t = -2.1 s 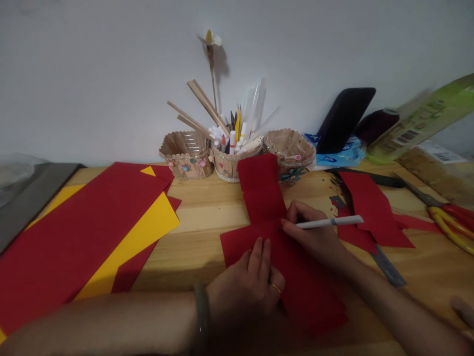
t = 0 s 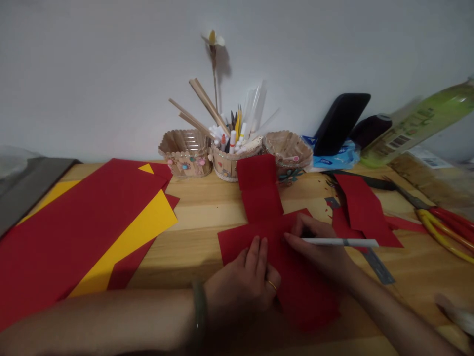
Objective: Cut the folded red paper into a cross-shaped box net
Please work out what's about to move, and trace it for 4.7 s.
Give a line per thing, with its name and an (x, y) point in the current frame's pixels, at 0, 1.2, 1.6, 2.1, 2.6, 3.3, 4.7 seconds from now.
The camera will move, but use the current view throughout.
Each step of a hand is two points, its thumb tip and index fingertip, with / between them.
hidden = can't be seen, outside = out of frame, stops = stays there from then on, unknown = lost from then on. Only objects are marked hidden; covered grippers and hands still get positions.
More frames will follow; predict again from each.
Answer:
white marker pen: (333, 242) (347, 228) (324, 230) (315, 233) (319, 234) (319, 234) (315, 233)
right hand: (286, 232)/(302, 241) (290, 219)/(311, 225) (276, 223)/(292, 231) (272, 225)/(287, 233) (276, 224)/(291, 233) (275, 225)/(290, 234) (274, 225)/(287, 234)

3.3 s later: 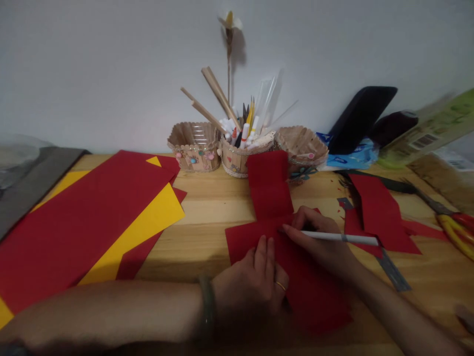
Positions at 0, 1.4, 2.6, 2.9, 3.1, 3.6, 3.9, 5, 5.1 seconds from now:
white marker pen: (333, 236) (329, 235) (327, 237) (330, 236) (330, 237) (333, 237) (332, 236) (343, 235) (342, 234)
right hand: (285, 224)/(300, 234) (283, 225)/(297, 234) (281, 228)/(297, 237) (282, 228)/(298, 237) (284, 231)/(300, 239) (287, 232)/(304, 240) (286, 231)/(302, 239) (298, 230)/(312, 238) (298, 230)/(312, 238)

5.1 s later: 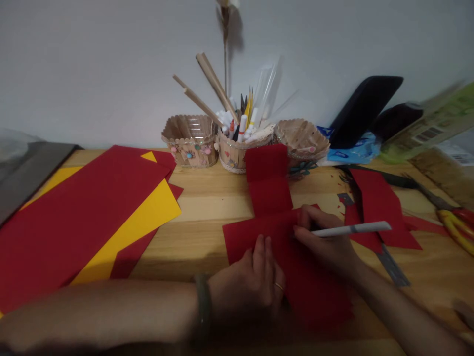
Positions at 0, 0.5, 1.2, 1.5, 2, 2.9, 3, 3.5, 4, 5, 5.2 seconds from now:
white marker pen: (343, 230) (343, 229) (359, 214) (376, 202) (406, 203) (365, 211) (385, 211) (418, 200) (427, 215) (451, 252) (391, 281)
red cross-shaped paper box net: (278, 235) (278, 235) (278, 235) (281, 233) (282, 233) (282, 232) (285, 229) (303, 210) (302, 206) (301, 207) (302, 210)
left hand: (277, 281)/(274, 260) (277, 281)/(274, 260) (277, 281)/(274, 260) (275, 282)/(275, 259) (274, 284)/(275, 257) (273, 283)/(274, 256) (270, 280)/(274, 254) (269, 275)/(273, 251) stops
right hand: (297, 227)/(312, 234) (296, 227)/(311, 235) (310, 213)/(330, 221) (347, 178)/(363, 207) (359, 175)/(368, 188) (330, 206)/(331, 198) (335, 201)/(343, 194) (360, 182)/(377, 181) unknown

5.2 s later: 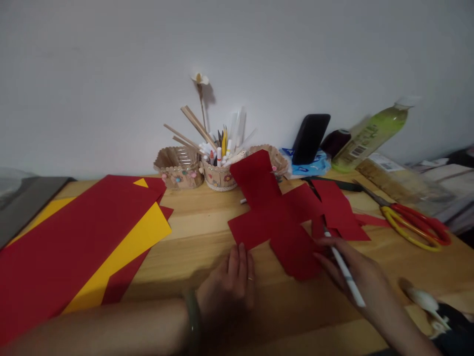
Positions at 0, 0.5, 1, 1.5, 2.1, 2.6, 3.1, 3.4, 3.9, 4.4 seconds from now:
white marker pen: (342, 266) (304, 269) (312, 292) (320, 226) (306, 217) (310, 223) (309, 225) (307, 225) (306, 218) (304, 221)
red cross-shaped paper box net: (273, 217) (250, 220) (243, 232) (243, 239) stops
left hand: (248, 273)/(252, 254) (255, 285)/(256, 264) (250, 304)/(246, 282) (298, 264)/(291, 245) (289, 256)/(285, 244) (289, 253)/(285, 242) (286, 255)/(285, 245) (291, 256)/(285, 243) (286, 254)/(286, 244) (289, 257)/(287, 247)
right hand: (320, 252)/(319, 245) (289, 253)/(281, 248) (292, 270)/(278, 262) (287, 210)/(273, 211) (272, 209)/(278, 219) (274, 219)/(285, 223) (276, 220)/(286, 225) (273, 218)/(285, 225) (274, 214)/(284, 220) (275, 219)/(284, 222)

